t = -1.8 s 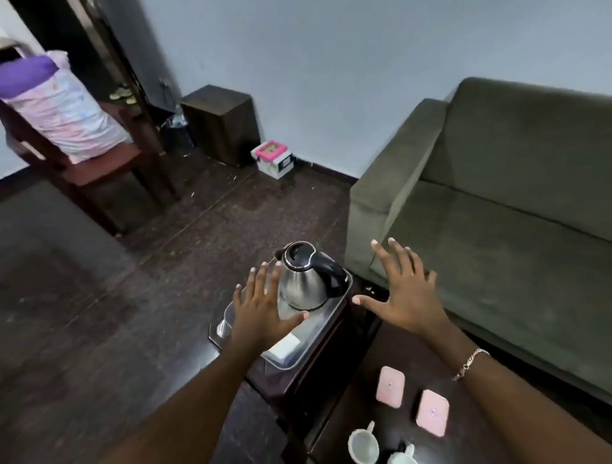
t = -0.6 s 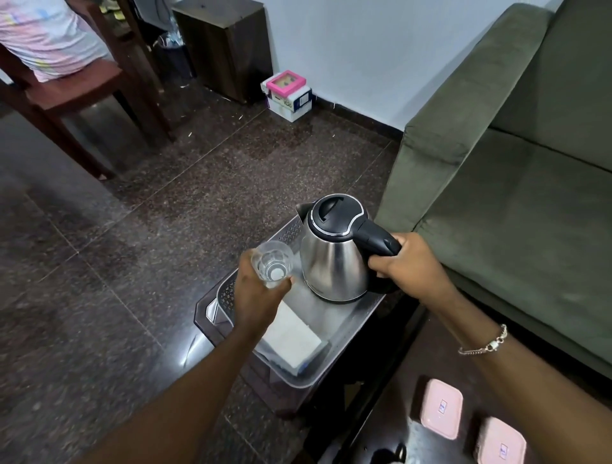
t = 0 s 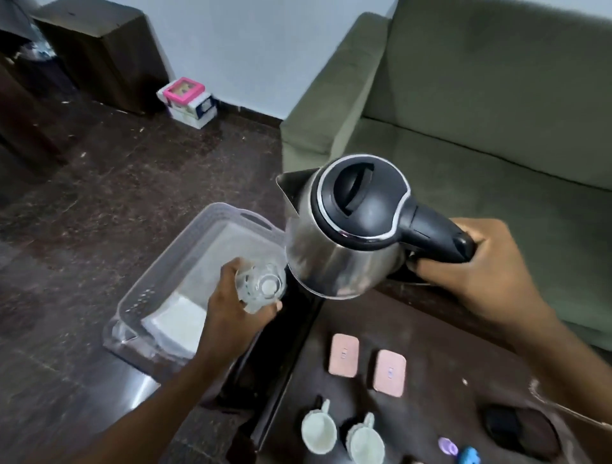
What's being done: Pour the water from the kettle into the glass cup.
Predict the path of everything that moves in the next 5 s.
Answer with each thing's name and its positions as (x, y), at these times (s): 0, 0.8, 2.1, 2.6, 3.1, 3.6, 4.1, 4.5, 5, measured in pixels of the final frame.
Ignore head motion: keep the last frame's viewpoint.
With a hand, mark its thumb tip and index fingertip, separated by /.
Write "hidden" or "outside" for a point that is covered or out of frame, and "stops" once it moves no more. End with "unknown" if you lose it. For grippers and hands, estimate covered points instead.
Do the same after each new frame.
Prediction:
steel kettle with black handle: (352, 228) (602, 428) outside outside outside outside outside outside outside
clear glass cup: (261, 284) (439, 411) (449, 405) stops
left hand: (281, 306)/(251, 264) (440, 439)/(436, 387) (447, 429)/(442, 382) stops
right hand: (412, 269)/(437, 265) outside outside outside outside outside outside outside outside

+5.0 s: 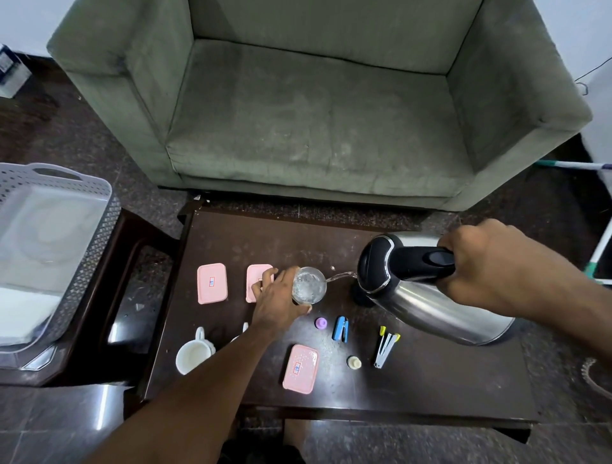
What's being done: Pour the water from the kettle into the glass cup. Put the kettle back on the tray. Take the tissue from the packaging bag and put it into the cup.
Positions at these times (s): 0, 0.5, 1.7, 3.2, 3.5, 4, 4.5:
steel kettle with black handle: (426, 285) (389, 291) outside (23, 212) stops
clear zip bag with blue seal: (23, 317) (23, 317) (23, 317) (8, 315) outside (32, 264) (123, 229)
white tissue: (22, 315) (22, 315) (22, 315) (2, 313) outside (27, 261) (107, 249)
left hand: (310, 306)/(297, 270) (312, 283)/(311, 271) outside outside outside outside (96, 215)/(78, 214)
right hand: (451, 276)/(464, 273) (428, 293)/(437, 290) (7, 172)/(19, 161) outside outside (33, 252)/(21, 259) (126, 227)/(105, 196)

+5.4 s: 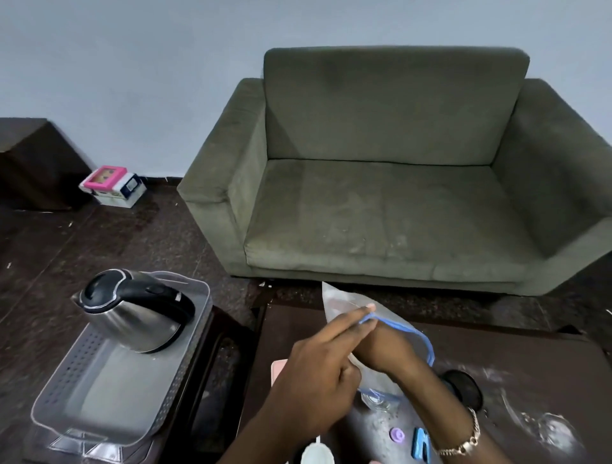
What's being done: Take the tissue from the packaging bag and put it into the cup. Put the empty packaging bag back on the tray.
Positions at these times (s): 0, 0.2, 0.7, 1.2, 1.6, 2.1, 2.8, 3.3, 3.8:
clear zip bag with blue seal: (368, 337) (368, 340) (372, 345) (384, 347) (404, 363) (399, 368) (372, 354) (365, 339) (324, 354)
white tissue: hidden hidden (397, 330) (476, 342) (506, 385) (474, 391) stops
left hand: (343, 370)/(379, 325) (342, 359)/(370, 309) (333, 344)/(348, 301) (350, 335)/(365, 299) (366, 345)/(381, 309) (366, 352)/(373, 318) (344, 353)/(309, 303) (340, 337)/(306, 286) (287, 335)/(286, 337)
right hand: (350, 326)/(346, 326) (348, 332)/(343, 331) (394, 338)/(394, 312) (509, 343)/(500, 335) (539, 391)/(541, 396) (485, 365)/(498, 355) (399, 356)/(417, 357) (396, 343)/(420, 293) (366, 328)/(362, 327)

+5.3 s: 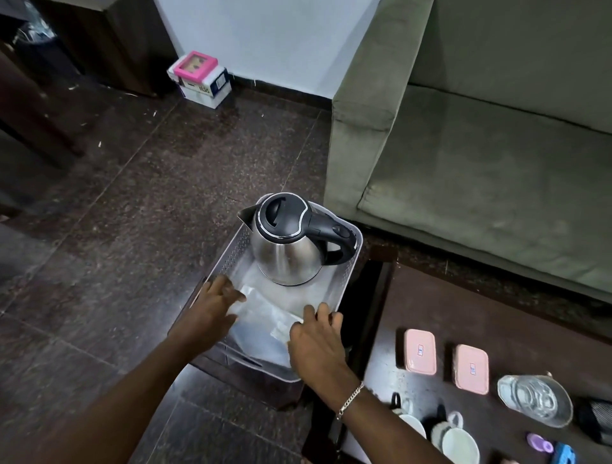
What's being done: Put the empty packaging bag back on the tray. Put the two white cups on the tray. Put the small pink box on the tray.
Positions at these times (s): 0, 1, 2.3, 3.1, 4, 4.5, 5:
clear zip bag with blue seal: (265, 327) (273, 343) stops
white cup with handle: (409, 426) (409, 426) (240, 292) (245, 270) stops
white cup with handle: (456, 444) (456, 446) (321, 306) (305, 297) stops
small pink box: (420, 351) (420, 351) (420, 351) (420, 351) (423, 351) (409, 357) (258, 321)
small pink box: (471, 368) (471, 368) (471, 368) (471, 368) (466, 367) (456, 361) (312, 334)
left hand: (233, 322)/(242, 302) (410, 444)/(395, 386) (251, 315)/(236, 276) (255, 292)/(242, 251) (416, 381)/(419, 326) (400, 387)/(417, 327) (247, 357)/(273, 315)
right hand: (298, 343)/(299, 339) (474, 456)/(469, 420) (308, 325)/(326, 286) (296, 315)/(317, 289) (476, 396)/(480, 344) (454, 390)/(473, 336) (306, 370)/(323, 316)

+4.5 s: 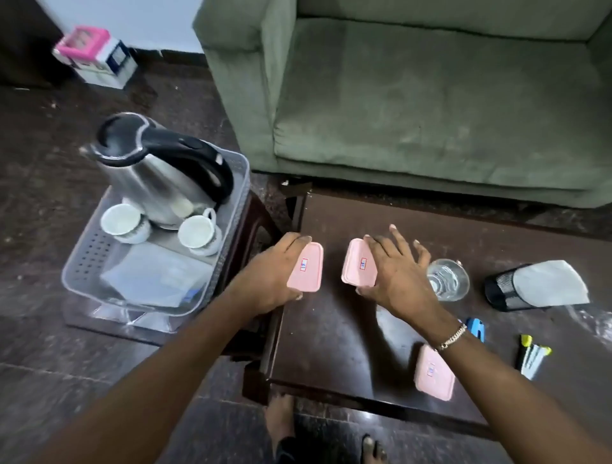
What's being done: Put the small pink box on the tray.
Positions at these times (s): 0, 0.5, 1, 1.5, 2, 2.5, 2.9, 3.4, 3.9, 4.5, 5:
small pink box: (306, 267) (131, 261) (154, 278) stops
small pink box: (360, 263) (190, 260) (186, 280) (183, 281) (187, 279) (192, 276) stops
small pink box: (435, 372) (435, 372) (435, 372) (435, 372) (435, 372) (435, 372) (439, 372) (371, 336) (109, 266) (117, 271) (118, 265)
small cream-colored bottle: (494, 372) (494, 372) (494, 372) (494, 372) (494, 372) (494, 372) (496, 375) (438, 349) (214, 271) (186, 285) (185, 285)
left hand: (299, 296)/(308, 235) (126, 300)/(144, 250) (137, 302)/(162, 272) (141, 300)/(161, 273) (239, 314)/(243, 268) (436, 408)/(437, 336) (437, 404)/(445, 341) (372, 373)/(376, 305) (109, 302)/(106, 236) (90, 276)/(125, 243) (116, 277)/(125, 236)
right hand: (358, 290)/(370, 235) (183, 295)/(194, 237) (179, 303)/(191, 270) (191, 297)/(188, 275) (282, 323)/(292, 297) (501, 391)/(507, 374) (500, 385)/(503, 369) (440, 358)/(440, 351) (212, 280)/(214, 267) (183, 294)/(188, 286) (198, 292)/(210, 259)

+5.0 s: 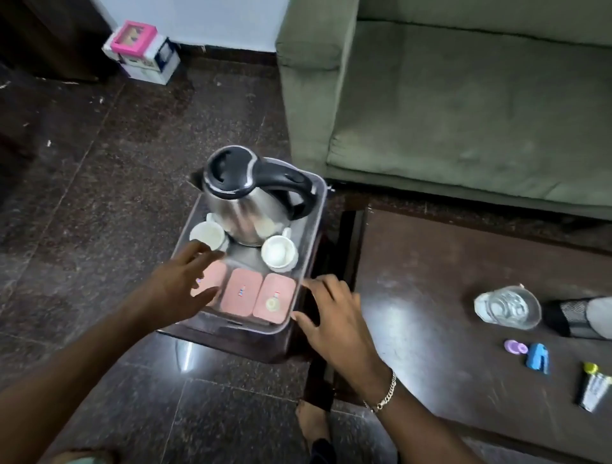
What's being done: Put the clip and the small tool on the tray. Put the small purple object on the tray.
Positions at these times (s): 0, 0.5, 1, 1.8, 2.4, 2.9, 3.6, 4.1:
small blue stapler-like clip: (537, 358) (537, 358) (543, 360) (546, 358) (294, 312) (225, 288) (229, 292) (254, 305)
bunch of yellow-tipped pen-like tools: (595, 387) (595, 387) (601, 389) (591, 381) (382, 301) (242, 283) (248, 280) (276, 297)
left hand: (215, 295)/(223, 257) (472, 349)/(472, 312) (565, 382)/(546, 355) (569, 372)/(537, 355) (304, 323)/(282, 324) (234, 294)/(214, 292) (244, 299)/(219, 292) (399, 319)/(386, 277)
right hand: (295, 316)/(304, 284) (512, 369)/(525, 345) (592, 402)/outside (587, 394)/(604, 406) (376, 322)/(390, 329) (238, 292)/(252, 288) (251, 288)/(263, 283) (418, 313)/(432, 294)

